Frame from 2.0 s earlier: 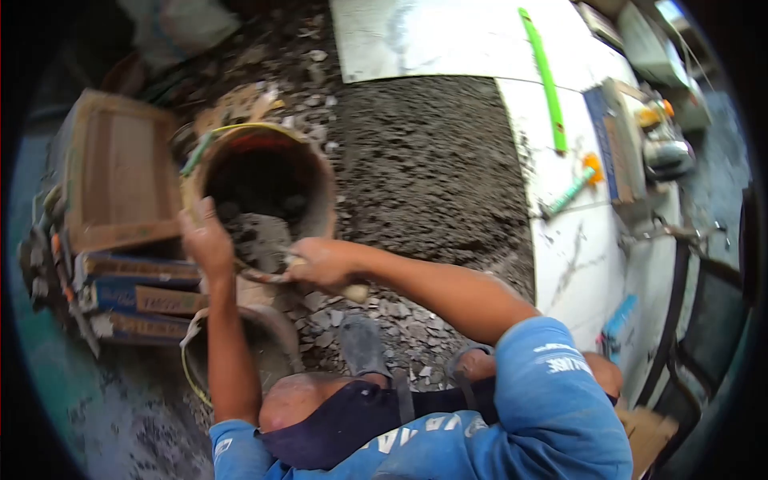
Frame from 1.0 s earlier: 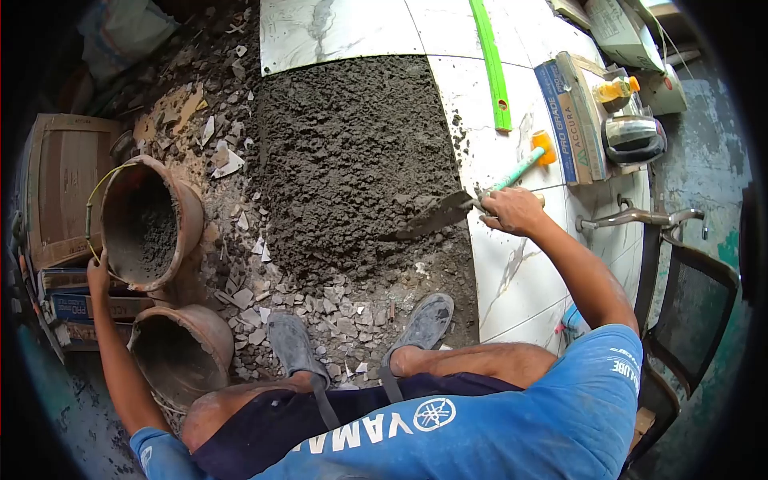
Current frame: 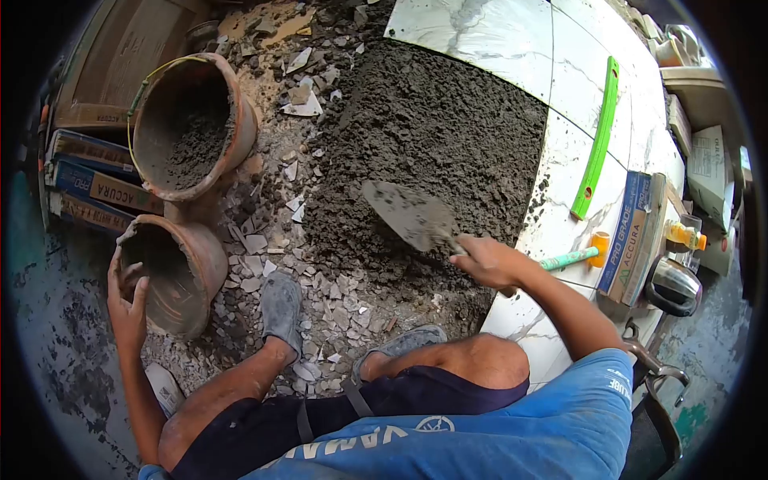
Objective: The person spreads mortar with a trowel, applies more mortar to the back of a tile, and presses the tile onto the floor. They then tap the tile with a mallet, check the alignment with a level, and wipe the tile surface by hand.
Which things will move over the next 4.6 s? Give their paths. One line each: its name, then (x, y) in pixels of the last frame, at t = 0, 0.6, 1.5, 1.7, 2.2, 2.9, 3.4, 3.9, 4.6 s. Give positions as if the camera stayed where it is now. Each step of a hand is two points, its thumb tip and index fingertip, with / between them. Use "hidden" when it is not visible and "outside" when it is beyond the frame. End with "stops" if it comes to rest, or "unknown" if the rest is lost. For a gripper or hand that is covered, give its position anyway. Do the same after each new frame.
steel trowel with wooden handle: (426, 226) (409, 207) (409, 224) (422, 202) (396, 238) (508, 245) (534, 121) (491, 164) (235, 152)
left hand: (142, 280)/(119, 248) (139, 242)/(124, 210) (130, 251)/(115, 218) (133, 251)/(118, 218) (144, 195)/(134, 153) (232, 427)/(184, 306) (182, 417)/(132, 336) (111, 346)/(96, 294) (142, 157)/(136, 155)
right hand: (451, 261)/(462, 254) (399, 250)/(403, 250) (430, 267)/(438, 254) (432, 249)/(442, 237) (402, 291)/(409, 282) (530, 265)/(537, 256) (559, 134)/(562, 137) (512, 211)/(517, 218) (280, 229)/(292, 203)

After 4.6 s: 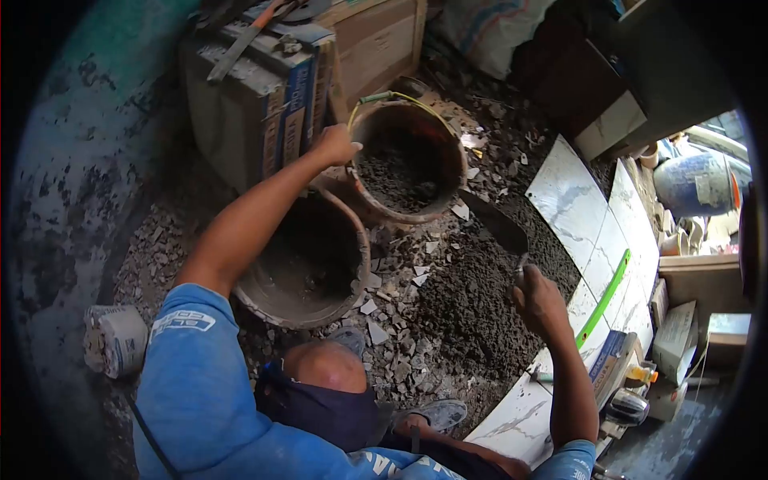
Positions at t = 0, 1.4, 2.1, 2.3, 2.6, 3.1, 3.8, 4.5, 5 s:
steel trowel with wooden handle: (506, 234) (424, 185) stops
white marble-look tile with brown ribbed back: (564, 78) (564, 78) (564, 78) (564, 78) (564, 78) (562, 73) (619, 64) hidden hidden
left hand: (360, 147)/(344, 136) (454, 117)/(465, 106) (403, 384)/(290, 284) (545, 264)/(466, 297) (596, 63)/(573, 61) (572, 42)/(556, 42) (609, 31)/(583, 12) unknown
right hand: (517, 288)/(528, 279) (523, 245)/(525, 238) (559, 465)/(550, 469) (577, 421)/(568, 429) (628, 175)/(629, 178) (609, 69)/(611, 65) (672, 71)/(674, 75) unknown

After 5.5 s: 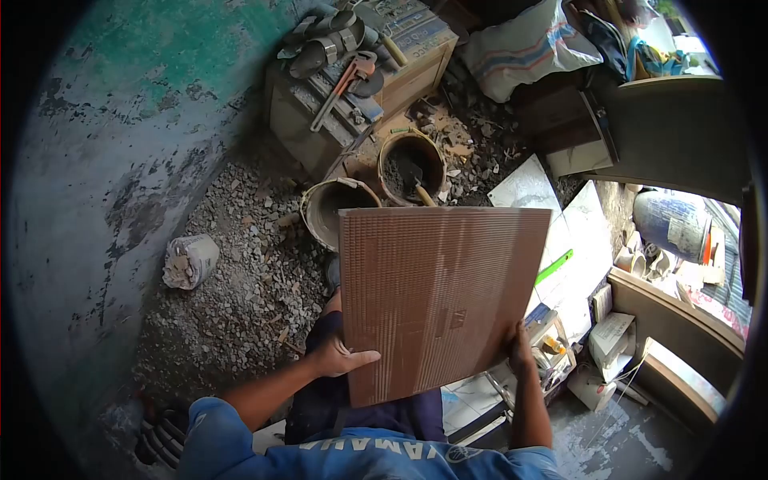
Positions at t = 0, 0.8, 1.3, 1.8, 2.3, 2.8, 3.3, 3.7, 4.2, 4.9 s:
steel trowel with wooden handle: (418, 186) (418, 186) (491, 214) (504, 241) (458, 199) (385, 225) (351, 237) (356, 220) (341, 247) (329, 243)
bucket of smooth cement paste with yellow handle: (336, 206) (336, 206) (336, 206) (336, 206) (336, 206) (344, 215) (328, 221) (333, 226) (336, 230) (327, 224)
white marble-look tile with brown ribbed back: (438, 294) (350, 282) (385, 237) (418, 188) (411, 179) (413, 172) stops
left hand: (380, 355)/(383, 328) (329, 338)/(316, 322) (358, 277)/(353, 264) (403, 206)/(401, 198) (391, 201)/(387, 201) (309, 211)/(310, 217) (298, 222)/(299, 229) (314, 229)/(311, 236) (310, 235)/(309, 242) (290, 228)/(292, 233)
right hand: (524, 328)/(508, 328) (423, 205)/(440, 201) (489, 249)/(497, 243) (484, 272)/(491, 266) (445, 232)/(453, 226) (400, 246)/(404, 238) (359, 248)/(365, 251) (365, 231)/(369, 232) (351, 262)/(352, 258) (342, 261)/(345, 263)

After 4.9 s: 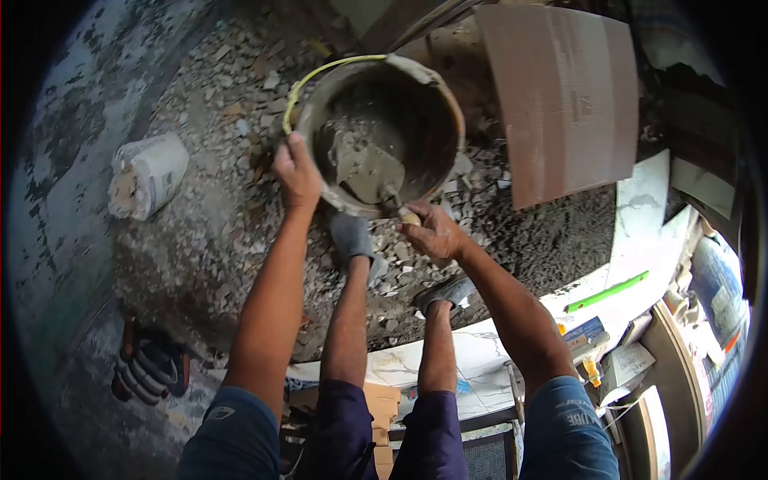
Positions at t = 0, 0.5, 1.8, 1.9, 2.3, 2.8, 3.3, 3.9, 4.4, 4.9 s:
steel trowel with wooden handle: (378, 180) (544, 189) (616, 119) (615, 134) (626, 101) (638, 113) (654, 84) (642, 128) (649, 167) (658, 151)
white marble-look tile with brown ribbed back: (564, 102) (564, 102) (563, 114) (564, 115) (570, 118) (571, 112) stops
left hand: (295, 134)/(301, 143) (307, 126)/(280, 123) (525, 157)/(523, 153) (524, 157)/(521, 151) (523, 157)/(520, 153) (519, 153)/(517, 148) (518, 154)/(517, 147) (516, 153)/(513, 143) stops
right hand: (400, 228)/(404, 229) (559, 257)/(557, 257) (631, 149)/(630, 155) (631, 161)/(625, 171) (635, 126)/(634, 134) (651, 139)/(643, 145) (664, 102)/(664, 116) (653, 155)/(649, 164) (654, 193)/(646, 197) (662, 170)/(654, 182)

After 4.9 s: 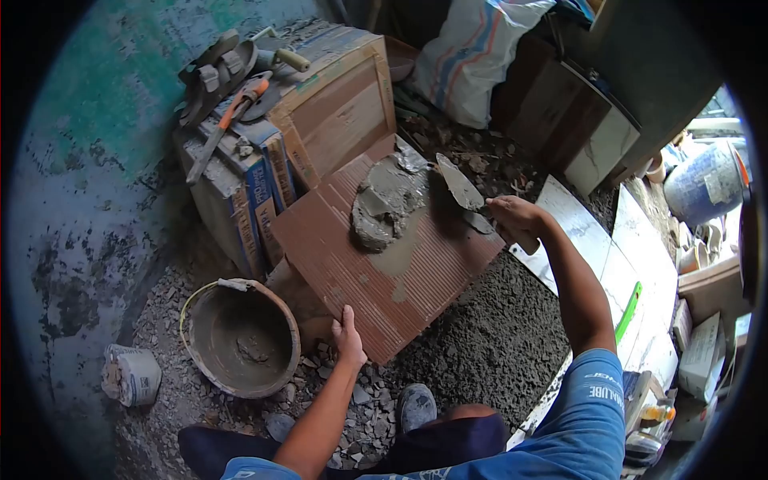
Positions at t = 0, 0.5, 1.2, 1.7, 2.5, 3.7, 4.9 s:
steel trowel with wooden handle: (468, 192) (402, 257) (358, 237) (377, 280) (401, 169) (403, 298) (490, 287)
white marble-look tile with brown ribbed back: (386, 244) (380, 253) (368, 255) (365, 256) (376, 248) (376, 254) (385, 251)
left hand: (344, 307)/(350, 303) (329, 307)/(353, 297) (328, 306)/(352, 294) (324, 306)/(352, 294) (328, 308)/(357, 300) (325, 305)/(354, 296) (324, 303)/(348, 290)
right hand: (489, 201)/(495, 219) (421, 257)/(437, 272) (374, 239)/(386, 259) (404, 296)/(421, 297) (416, 178)/(435, 192) (427, 313)/(441, 321) (511, 305)/(514, 320)

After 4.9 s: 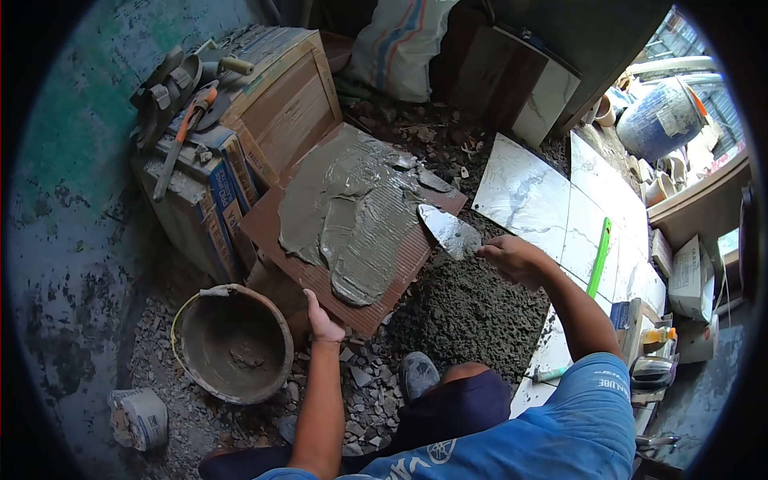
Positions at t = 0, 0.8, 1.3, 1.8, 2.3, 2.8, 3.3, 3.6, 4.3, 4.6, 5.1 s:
steel trowel with wooden handle: (458, 236) (429, 334) (416, 347) (358, 277) (284, 231) (389, 183) (327, 291) (315, 321) (313, 200) (320, 250) (342, 151)
white marble-look tile with brown ribbed back: (352, 226) (351, 228) (343, 231) (336, 234) (331, 236) (343, 232) (356, 227) (353, 232) (353, 229) (352, 227) (354, 223)
left hand: (304, 287)/(325, 272) (304, 287)/(326, 272) (310, 287)/(331, 274) (294, 303)/(327, 281) (307, 295)/(333, 285) (339, 302)/(361, 290) (385, 316)/(397, 314) (396, 309)/(416, 301) (387, 301)/(413, 289) stops
right hand: (482, 249)/(489, 263) (457, 348)/(469, 348) (445, 358)/(460, 355) (392, 268)/(401, 257) (303, 222)/(313, 215) (407, 182)/(417, 199) (351, 306)/(368, 316) (338, 336)/(358, 335) (334, 206)/(354, 213) (347, 255)/(361, 248) (354, 153)/(368, 166)

